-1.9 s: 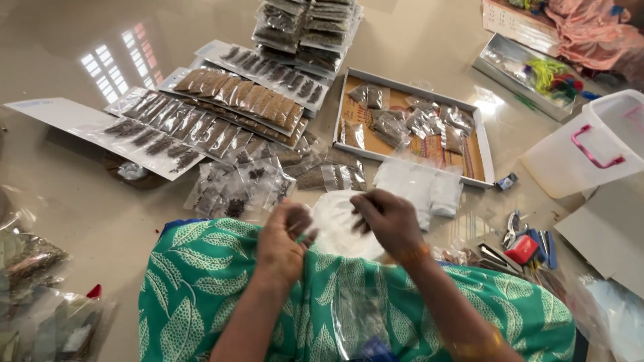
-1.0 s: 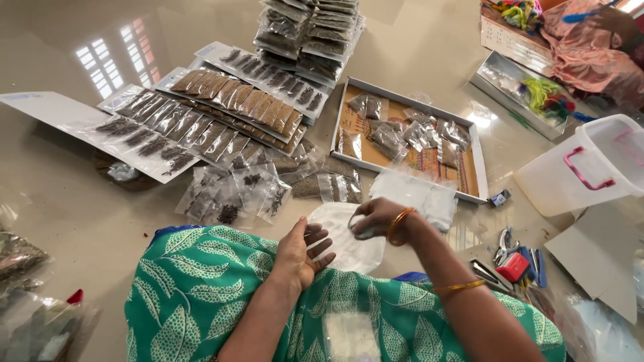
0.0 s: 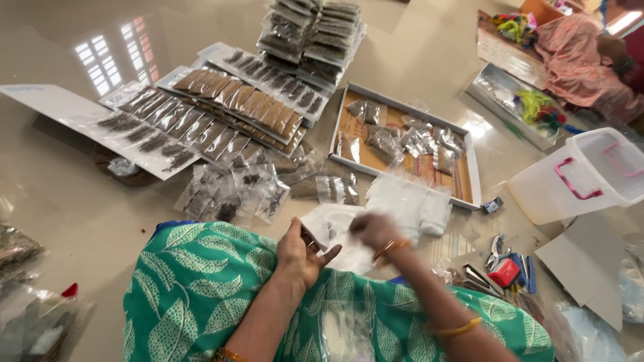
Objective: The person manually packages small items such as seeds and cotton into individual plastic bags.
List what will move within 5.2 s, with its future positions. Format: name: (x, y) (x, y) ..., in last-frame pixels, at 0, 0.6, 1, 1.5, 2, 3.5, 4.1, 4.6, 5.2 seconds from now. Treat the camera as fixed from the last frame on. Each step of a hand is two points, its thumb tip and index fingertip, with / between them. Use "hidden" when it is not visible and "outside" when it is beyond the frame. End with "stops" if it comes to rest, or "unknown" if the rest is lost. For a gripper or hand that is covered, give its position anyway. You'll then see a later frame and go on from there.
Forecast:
small clear plastic bag for white powder: (322, 237) (324, 243) (349, 242) (444, 230) (435, 216) stops
small clear plastic bag for white powder: hidden hidden hidden hidden hidden (357, 302) (362, 300) (350, 295) (342, 292)
left hand: (295, 220)/(316, 222) (301, 217)/(321, 223) (322, 224)/(339, 241) (352, 304)/(341, 296) (347, 313)/(340, 287) (369, 282)/(355, 279) (359, 287)/(353, 281) (345, 280)/(338, 283) (340, 282)/(336, 285)
right hand: (358, 233)/(353, 225) (356, 206)/(353, 208) (367, 227)/(361, 221) (449, 233)/(446, 231) (434, 250)/(430, 250) (384, 272)/(373, 262) (369, 287)/(374, 286) (356, 291)/(354, 279) (349, 308)/(348, 291)

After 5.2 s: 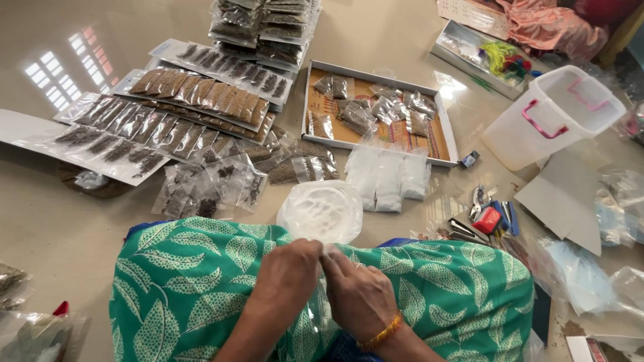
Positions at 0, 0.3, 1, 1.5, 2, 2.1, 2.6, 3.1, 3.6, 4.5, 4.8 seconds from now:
small clear plastic bag for white powder: (322, 265) (325, 246) (267, 211) (282, 221) (292, 220) (294, 222) (304, 217) (301, 214) (300, 215) (329, 222) (357, 210)
left hand: (318, 257)/(315, 260) (342, 243)/(328, 229) (243, 194)/(261, 202) (259, 203)/(278, 207) (270, 203)/(293, 207) (274, 203)/(297, 208) (282, 202)/(304, 207) (277, 196)/(301, 198) (274, 198)/(299, 196) (329, 215)/(332, 207) (336, 219)/(333, 217)
right hand: (331, 280)/(328, 264) (330, 272)/(345, 251) (312, 235)/(315, 218) (310, 211)/(311, 205) (326, 200)/(322, 194) (328, 193)/(325, 186) (317, 195)/(314, 189) (331, 181)/(328, 177) (335, 192)/(336, 188) (344, 204)/(337, 200) (376, 199)/(364, 193)

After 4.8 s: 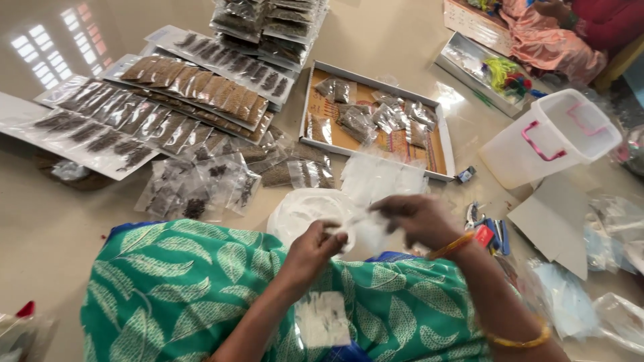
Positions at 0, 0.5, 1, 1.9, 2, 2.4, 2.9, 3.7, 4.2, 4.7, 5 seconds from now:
small clear plastic bag for white powder: (368, 229) (417, 204) (407, 200) (415, 196) stops
small clear plastic bag for white powder: hidden hidden (339, 285) (336, 281) (338, 285) (334, 286) (337, 300) (348, 303) (340, 311) (347, 302) (343, 303)
left hand: (345, 236)/(340, 232) (333, 307)/(328, 282) (334, 284)/(334, 282) (343, 263)/(334, 260) (344, 264)/(333, 263) (332, 274)/(333, 262) (338, 281)/(328, 277) (339, 297)/(339, 290) (334, 279)/(324, 279) (337, 283)/(329, 280) (329, 283)/(322, 288)
right hand: (387, 218)/(374, 210) (423, 210)/(423, 206) (405, 219)/(405, 218) (356, 261)/(349, 256) (354, 267)/(346, 257) (343, 273)/(352, 271) (340, 284)/(347, 281) (350, 288)/(350, 281) (356, 310)/(357, 289) (357, 307)/(357, 287) (351, 318)/(353, 296)

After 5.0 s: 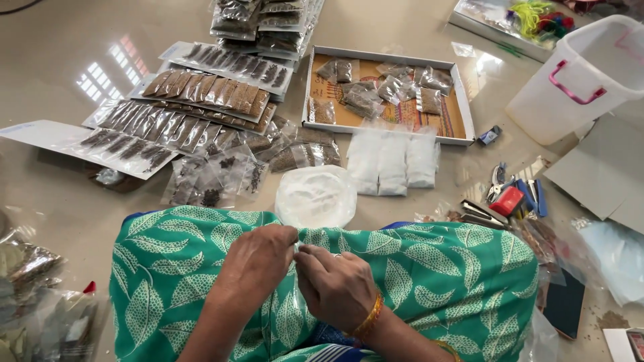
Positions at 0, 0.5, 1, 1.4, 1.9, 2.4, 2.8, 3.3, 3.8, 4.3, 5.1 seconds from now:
small clear plastic bag for white powder: (297, 260) (290, 248) (299, 245) (298, 244) (302, 216) (257, 199) (260, 200) (267, 205) (276, 207) (289, 202) (283, 204)
left hand: (289, 245)/(284, 250) (281, 237)/(277, 232) (294, 238)/(285, 240) (293, 243)/(290, 241) (300, 195)/(299, 195) (232, 182)/(252, 187) (243, 184)/(257, 187) (249, 188)/(264, 193) (258, 189)/(277, 195) (265, 187)/(286, 192) (256, 183)/(275, 181)
right hand: (297, 271)/(297, 252) (296, 266)/(296, 242) (298, 259)/(296, 247) (310, 261)/(297, 245) (289, 250)/(296, 210) (295, 204)/(291, 185) (312, 206)/(308, 200) (306, 206)/(311, 198) (291, 176)/(291, 172) (298, 182)/(291, 174) (318, 215)/(316, 213)

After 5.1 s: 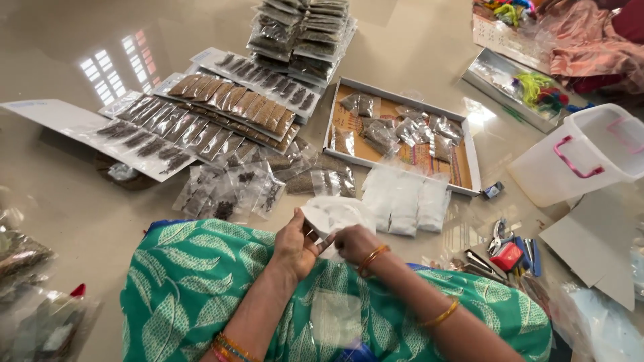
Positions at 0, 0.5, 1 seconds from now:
small clear plastic bag for white powder: (318, 234) (322, 234) (366, 207)
left hand: (295, 209)/(313, 209) (308, 212)/(319, 215) (314, 209)/(334, 213)
right hand: (342, 249)/(340, 246) (346, 198)/(345, 197) (377, 198)/(370, 192)

